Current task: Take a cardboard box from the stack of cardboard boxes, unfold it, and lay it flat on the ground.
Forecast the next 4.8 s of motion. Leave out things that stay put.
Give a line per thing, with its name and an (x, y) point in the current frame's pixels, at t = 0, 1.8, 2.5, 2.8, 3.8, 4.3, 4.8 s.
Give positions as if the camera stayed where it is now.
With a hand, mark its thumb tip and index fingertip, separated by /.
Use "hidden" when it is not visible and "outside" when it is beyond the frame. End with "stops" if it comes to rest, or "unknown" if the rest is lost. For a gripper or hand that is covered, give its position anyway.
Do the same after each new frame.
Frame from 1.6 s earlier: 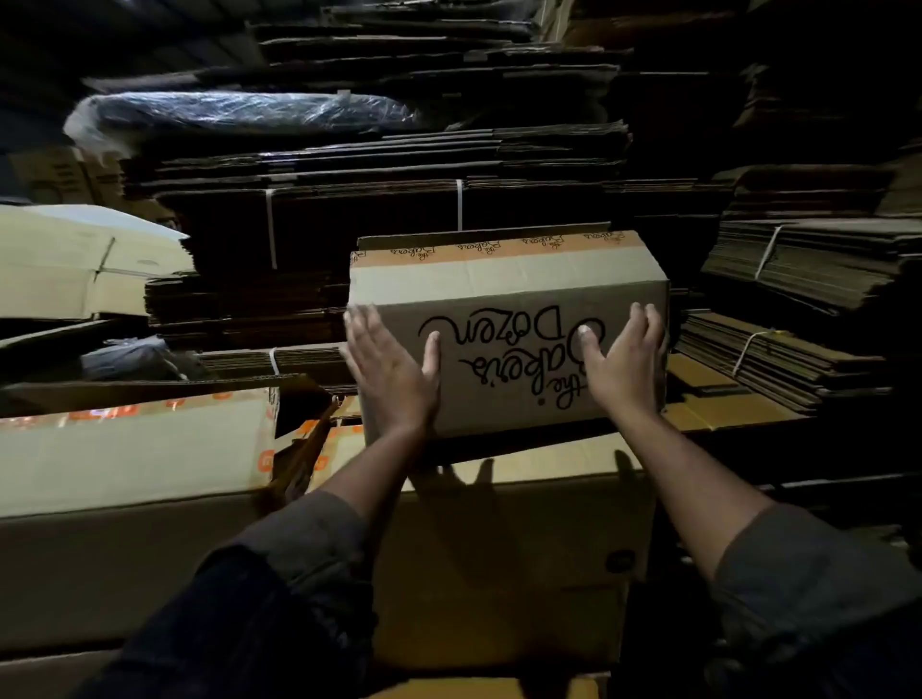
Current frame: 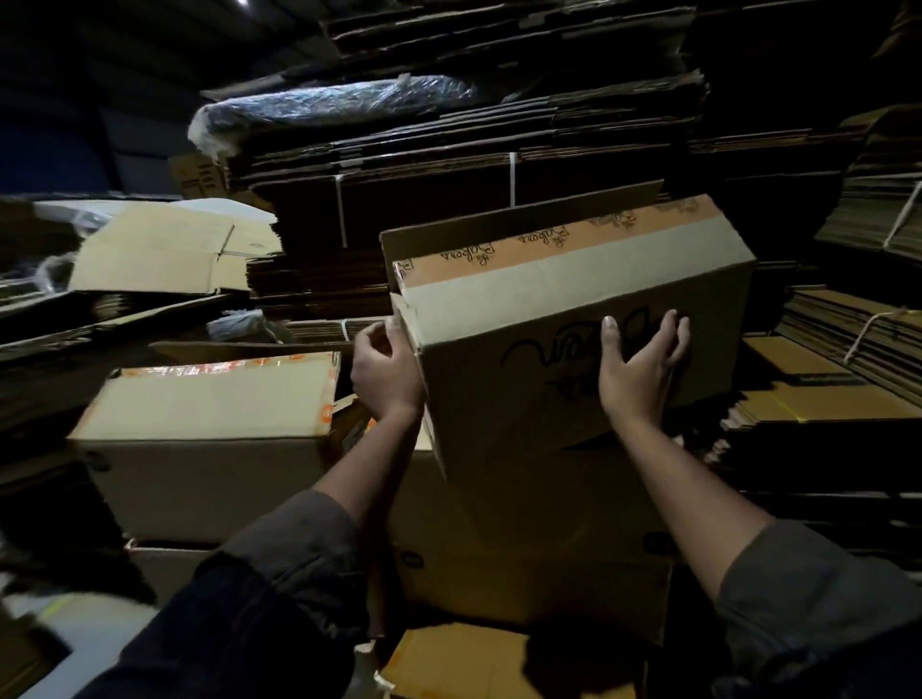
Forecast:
Baker's Dozen cardboard box: (569, 331) (282, 329) outside outside outside outside outside
left hand: (388, 321)/(391, 333) (69, 311)/(108, 319) unknown

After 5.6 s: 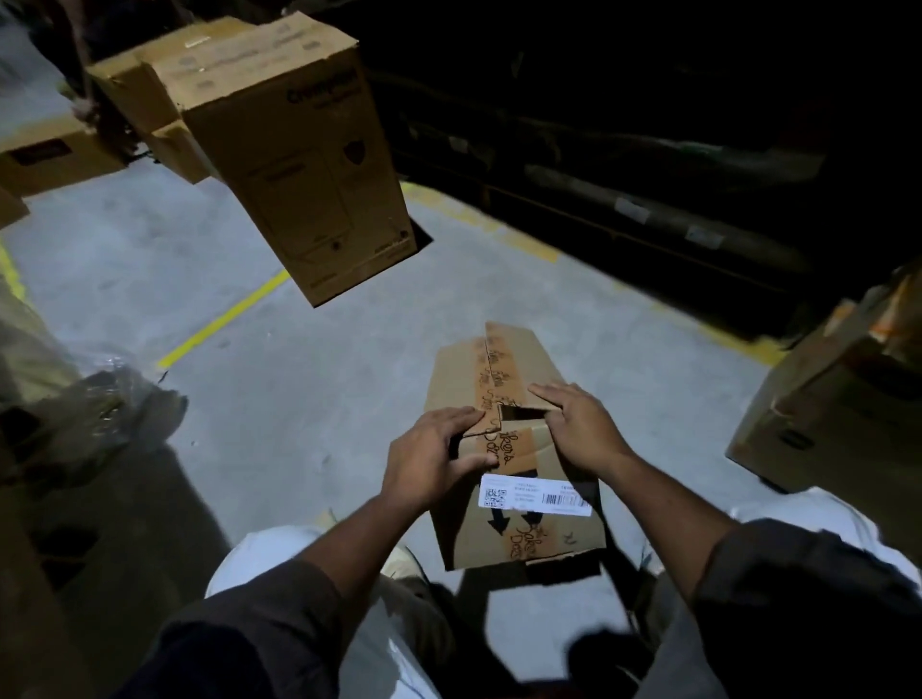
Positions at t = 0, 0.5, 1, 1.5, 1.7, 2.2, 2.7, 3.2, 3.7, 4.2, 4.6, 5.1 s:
Baker's Dozen cardboard box: (507, 447) (493, 426) (453, 391) (490, 379) (491, 392) (490, 373) (503, 377) (469, 373) (483, 363) (486, 353) stops
left hand: (498, 452)/(480, 401) (484, 386)/(480, 359) (357, 372)/(366, 389) (438, 443)/(454, 440) (465, 487)/(481, 474) (490, 470)/(486, 470) (475, 436)/(438, 422) (462, 420)/(422, 410) (433, 402)/(430, 400) (448, 402)/(444, 400) (425, 393)/(421, 406) (460, 411)/(454, 401)
right hand: (556, 416)/(532, 387) (502, 378)/(488, 354) (555, 366)/(544, 386) (539, 340)/(560, 349) (544, 349)/(563, 342) (499, 457)/(513, 419) (479, 449)/(497, 411) (503, 470)/(496, 454) (482, 445)/(509, 468) (492, 449)/(561, 388) (575, 402)/(569, 381) (560, 385)/(565, 392)

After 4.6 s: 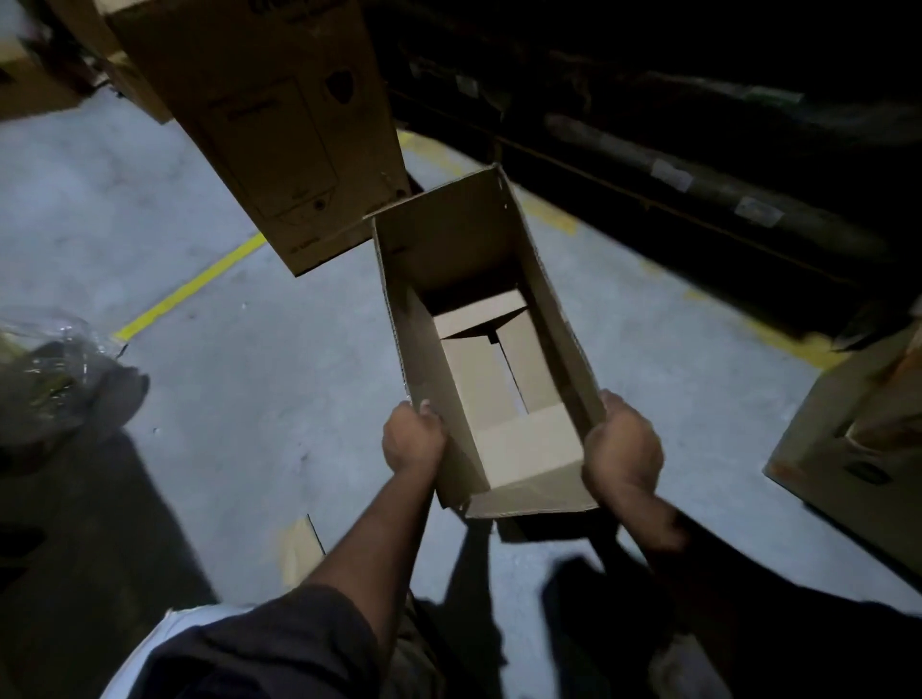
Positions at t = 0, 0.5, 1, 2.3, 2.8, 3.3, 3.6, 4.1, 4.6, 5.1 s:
Baker's Dozen cardboard box: (487, 353) (491, 357) (494, 369) (515, 357) (481, 339) (472, 352) (466, 362) (479, 378) (495, 384) (500, 409)
left hand: (419, 404)/(414, 418) (462, 428)/(455, 413) (551, 384)/(553, 398) (454, 381)/(416, 328) (508, 369)/(468, 325) (468, 358)/(461, 367) (486, 389)/(478, 391) (553, 392)/(514, 380) (553, 458)/(528, 411) (472, 481)/(395, 499)
right hand: (611, 428)/(603, 397) (592, 405)/(597, 413) (554, 433)/(539, 398) (597, 388)/(606, 388) (540, 366)/(512, 366) (497, 467)/(509, 378) (491, 418)/(482, 384) (527, 470)/(523, 460) (586, 419)/(591, 422) (585, 448)/(619, 463)

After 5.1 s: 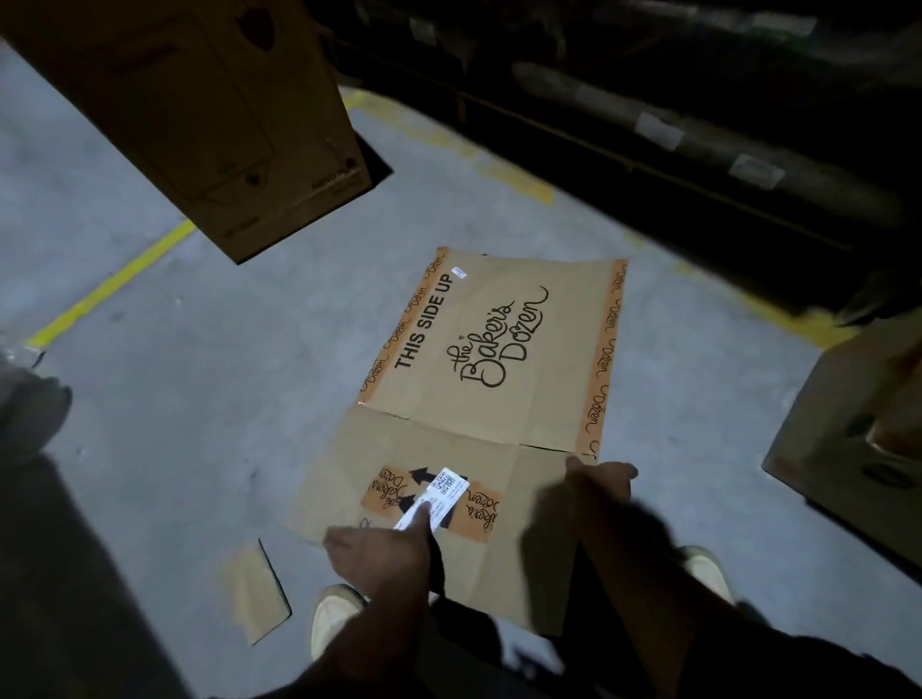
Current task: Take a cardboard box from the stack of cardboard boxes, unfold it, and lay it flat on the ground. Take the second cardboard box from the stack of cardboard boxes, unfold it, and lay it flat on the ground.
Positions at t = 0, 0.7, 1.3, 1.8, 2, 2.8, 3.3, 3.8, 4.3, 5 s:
Baker's Dozen cardboard box: (468, 418) (402, 363) (366, 256) (367, 284) (366, 277) (352, 281) (352, 281) (352, 281) hidden hidden
left hand: (437, 506)/(348, 531) (297, 417)/(296, 426) (281, 364)/(272, 355) (294, 405)/(270, 398) (298, 407)/(291, 400) (368, 313)/(356, 292) (462, 233)/(451, 190) unknown
right hand: (566, 459)/(605, 473) (524, 373)/(513, 391) (407, 275)/(428, 283) (394, 340)/(400, 340) (397, 347)/(403, 342) (413, 276)/(420, 258) (538, 229)/(541, 189) unknown

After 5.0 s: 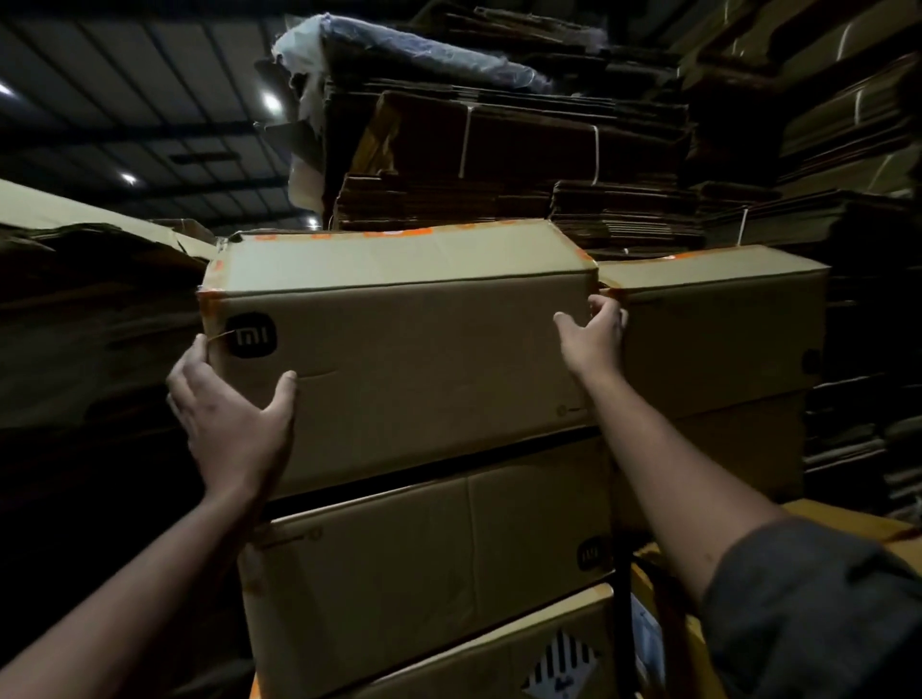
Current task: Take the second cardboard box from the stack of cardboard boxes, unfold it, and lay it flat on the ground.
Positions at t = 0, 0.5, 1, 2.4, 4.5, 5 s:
Mi cardboard box with orange tape: (403, 360) (414, 353) (436, 346) (447, 331) outside outside
left hand: (286, 374)/(202, 339) (284, 358)/(195, 348) (242, 355)/(258, 388) (240, 386)/(241, 380) unknown
right hand: (561, 311)/(591, 295) (559, 324)/(592, 309) (491, 365)/(526, 359) (483, 390)/(469, 412) outside/(16, 524) unknown

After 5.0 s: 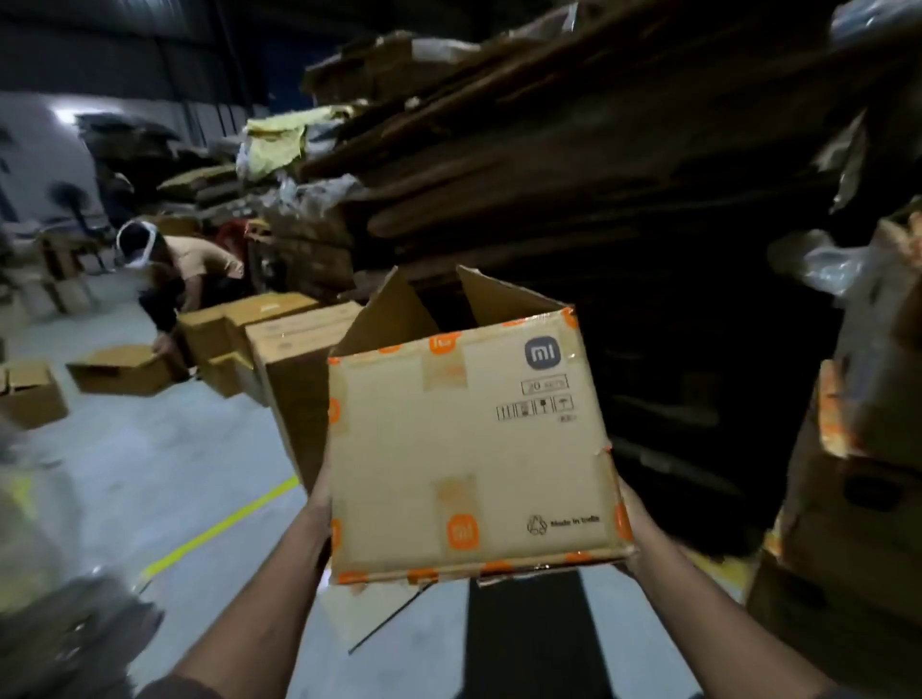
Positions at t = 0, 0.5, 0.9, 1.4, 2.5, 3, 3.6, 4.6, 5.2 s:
Mi cardboard box with orange tape: (537, 404) (502, 539) (500, 553) (549, 594) (535, 570) (547, 574) (563, 573) (551, 585) (538, 595)

